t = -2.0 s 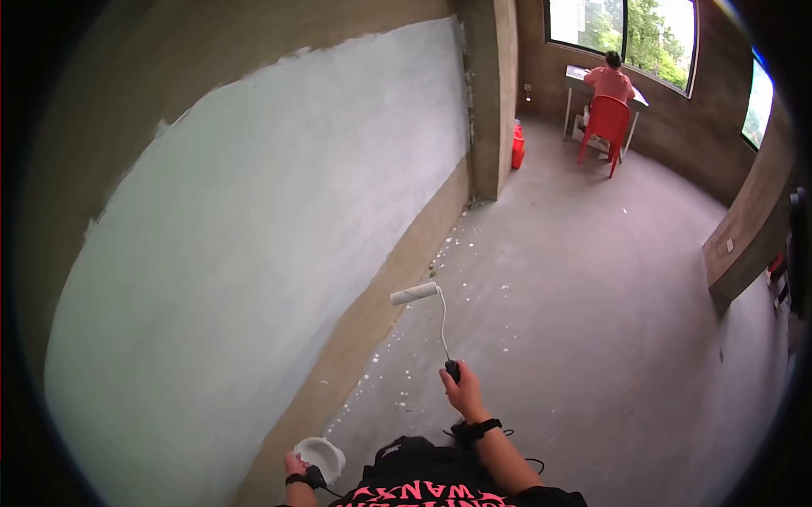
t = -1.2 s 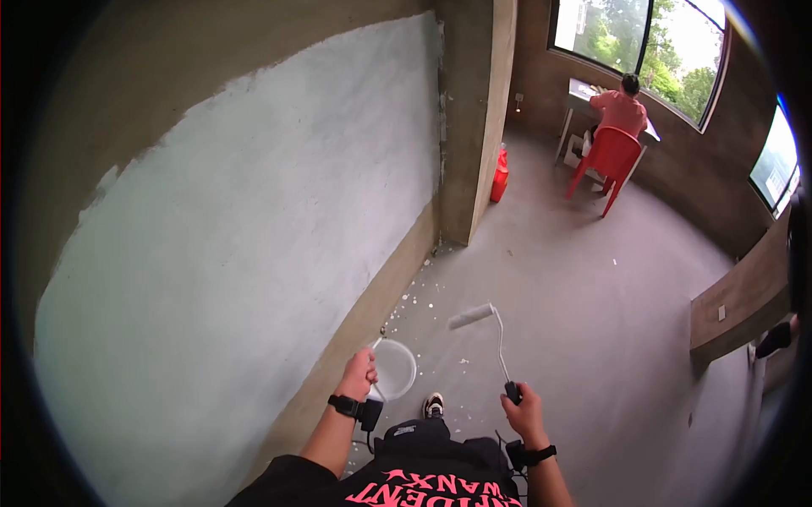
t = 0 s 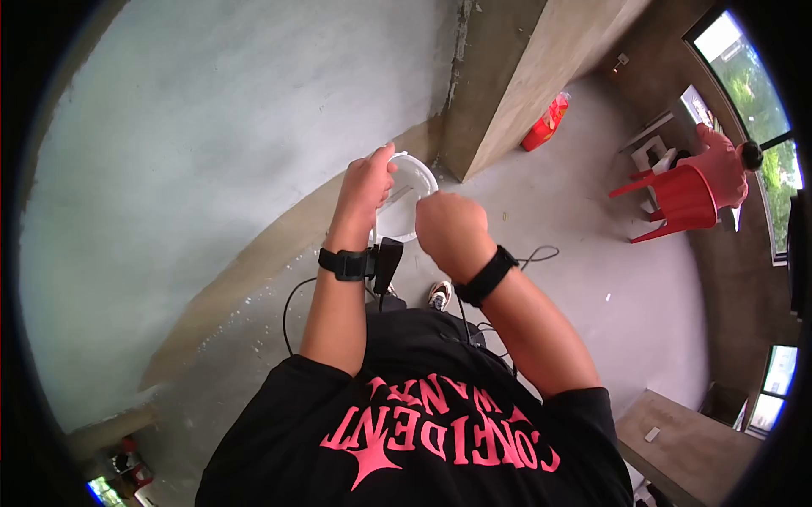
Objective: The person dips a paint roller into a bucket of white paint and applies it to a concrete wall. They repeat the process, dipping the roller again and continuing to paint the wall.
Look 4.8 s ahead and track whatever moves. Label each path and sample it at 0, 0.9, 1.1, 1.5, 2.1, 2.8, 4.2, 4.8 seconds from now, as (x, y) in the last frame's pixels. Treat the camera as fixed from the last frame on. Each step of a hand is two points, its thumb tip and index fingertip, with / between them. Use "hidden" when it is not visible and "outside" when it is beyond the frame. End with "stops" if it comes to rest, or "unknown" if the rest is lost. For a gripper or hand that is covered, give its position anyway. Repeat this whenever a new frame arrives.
white paint roller with black handle: (412, 194) (387, 192) (377, 198) (373, 194) (360, 184) (353, 181) (336, 192) (331, 194)
small white plastic paint bucket: (398, 198) (370, 180) (359, 184) (341, 188) (325, 196) (320, 196) (304, 204) (301, 206)
left hand: (390, 142)/(394, 166) (357, 134)/(364, 154) (341, 138)/(350, 156) (312, 144)/(319, 161) (282, 152)/(294, 168) (274, 153)/(289, 169) (260, 164)/(275, 178) (257, 165)/(271, 179)
right hand: (434, 223)/(431, 227) (407, 225)/(421, 224) (403, 228)/(419, 231) (411, 248)/(420, 239) (405, 244)/(413, 221) (404, 238)/(409, 216) (388, 243)/(391, 222) (387, 242)/(391, 221)

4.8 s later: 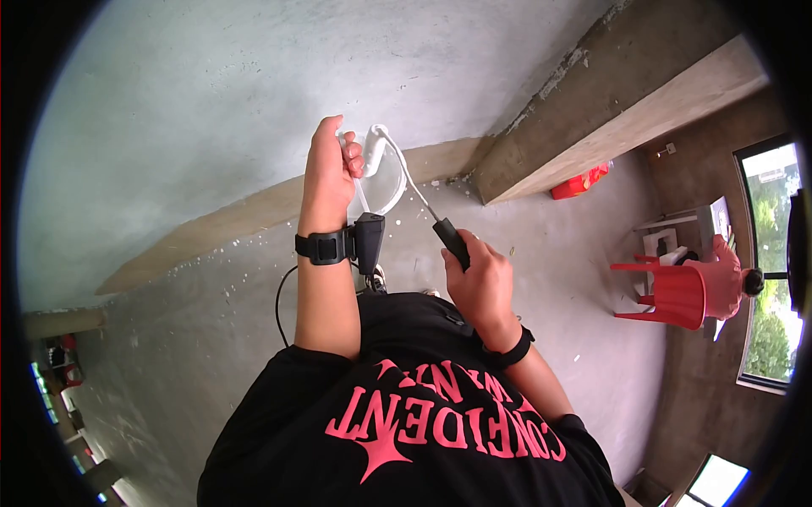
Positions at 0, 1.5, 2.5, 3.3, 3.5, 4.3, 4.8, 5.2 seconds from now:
white paint roller with black handle: (410, 181) (411, 176) (417, 179) (421, 176) (421, 175) (435, 163) stops
right hand: (449, 253)/(460, 234) (457, 258)/(469, 241) (454, 255)/(465, 237) (459, 249)/(470, 229) (458, 250)/(471, 229) (469, 250)/(483, 230) stops

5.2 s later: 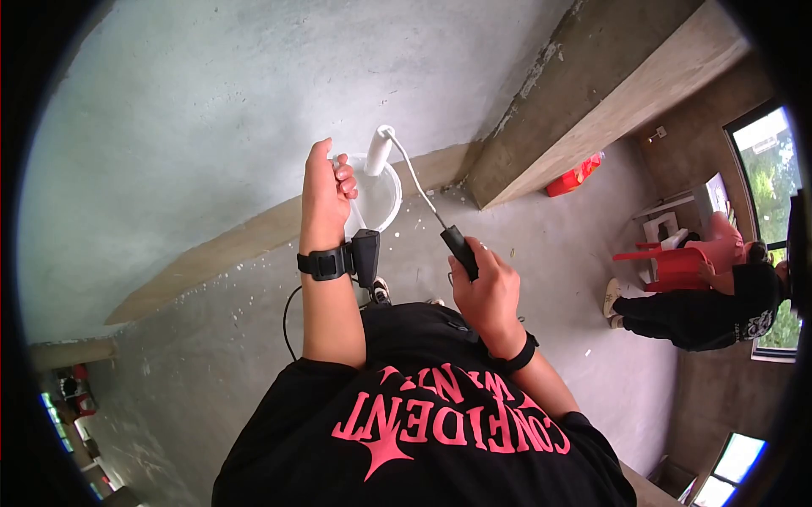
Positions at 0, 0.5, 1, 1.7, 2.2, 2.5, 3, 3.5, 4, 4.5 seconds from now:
white paint roller with black handle: (417, 184) (417, 184) (416, 184) (409, 184) (405, 185) (401, 186) (389, 193) (377, 198) (364, 170) (377, 156)
small white plastic paint bucket: (367, 196) (366, 196) (367, 196) (363, 198) (360, 199) (356, 203) (346, 209) (327, 215) (323, 216) (318, 222)
left hand: (327, 140)/(341, 160) (326, 140)/(343, 160) (326, 141)/(342, 161) (322, 144)/(340, 163) (319, 147)/(332, 167) (313, 151)/(331, 168) (303, 160)/(319, 177) (270, 185)/(296, 197) (247, 194)/(278, 202) (241, 207)/(270, 213)

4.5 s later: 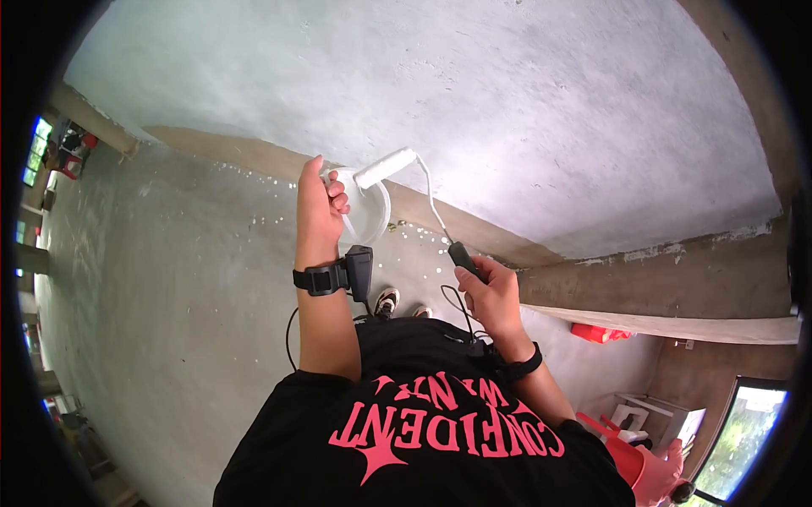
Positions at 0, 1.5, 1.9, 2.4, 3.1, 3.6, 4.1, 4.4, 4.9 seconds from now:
white paint roller with black handle: (430, 199) (399, 235) (394, 242) (405, 239) (401, 243) (400, 247) (410, 247) (413, 250) (413, 254)
small white plastic paint bucket: (357, 209) (363, 218) (363, 220) (361, 218) (361, 215) (362, 210) (367, 212) (368, 215) (374, 217)
right hand: (462, 270)/(461, 268) (450, 285)/(433, 307) (446, 292)/(439, 311) (449, 290)/(442, 310) (448, 292)/(441, 312) (442, 299)/(437, 316) (447, 300)/(443, 323) stops

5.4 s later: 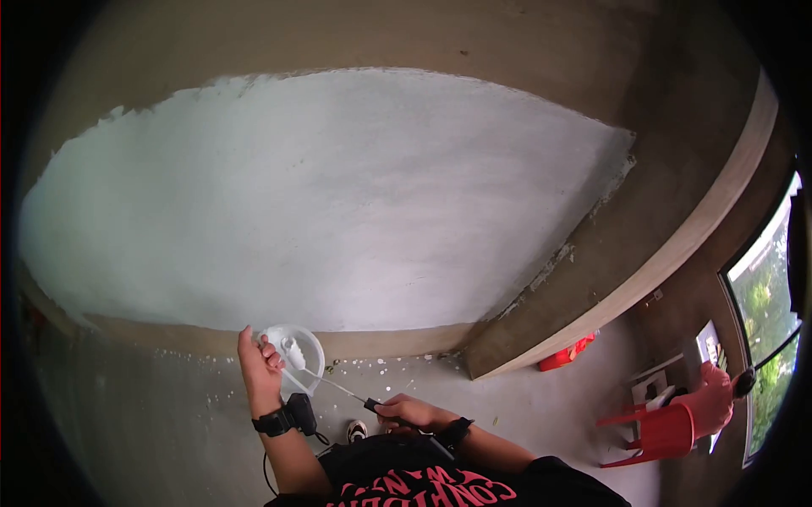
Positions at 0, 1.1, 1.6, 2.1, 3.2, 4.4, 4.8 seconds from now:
white paint roller with black handle: (326, 380) (328, 378) (329, 378) (328, 375) (334, 323) (402, 108) (466, 107)
right hand: (377, 407)/(384, 423) (380, 402)/(386, 419) (379, 402)/(385, 420) (380, 400)/(385, 420) (380, 362)/(389, 378) (480, 148)/(472, 122) (539, 156)/(534, 130)

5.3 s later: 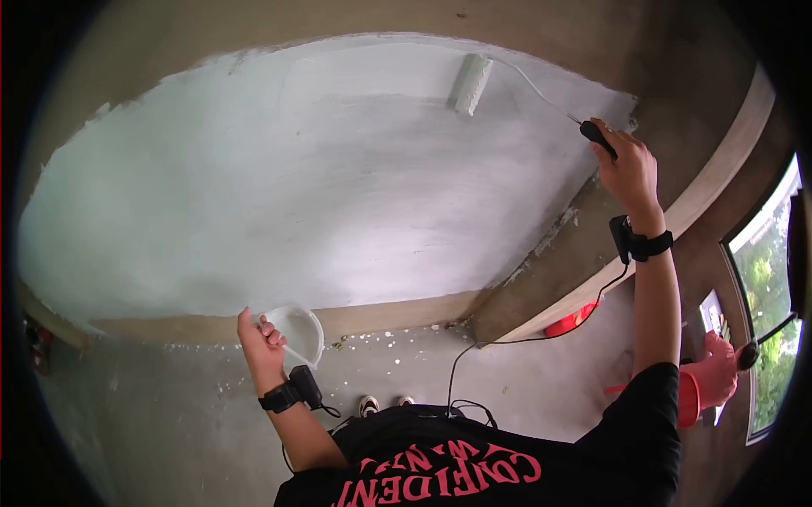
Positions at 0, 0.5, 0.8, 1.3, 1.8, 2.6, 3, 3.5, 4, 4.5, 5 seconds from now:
white paint roller with black handle: (535, 90) (608, 121) (629, 128) (652, 137) (661, 143) (599, 195) (614, 162) (589, 195) (578, 221) (549, 217) (601, 158)
small white plastic paint bucket: (292, 337) (298, 342) (298, 341) (299, 340) (300, 340) (303, 342) (309, 348) (324, 344) (342, 345) (357, 348) (388, 357)
right hand: (598, 145)/(595, 120) (649, 170)/(651, 151) (666, 174)/(666, 156) (685, 182)/(685, 169) (688, 191)/(690, 181) (599, 239)/(591, 248) (608, 206)/(600, 214) (587, 238)/(580, 247) (574, 273)/(575, 276) (569, 279)/(559, 279) (610, 208)/(602, 222)

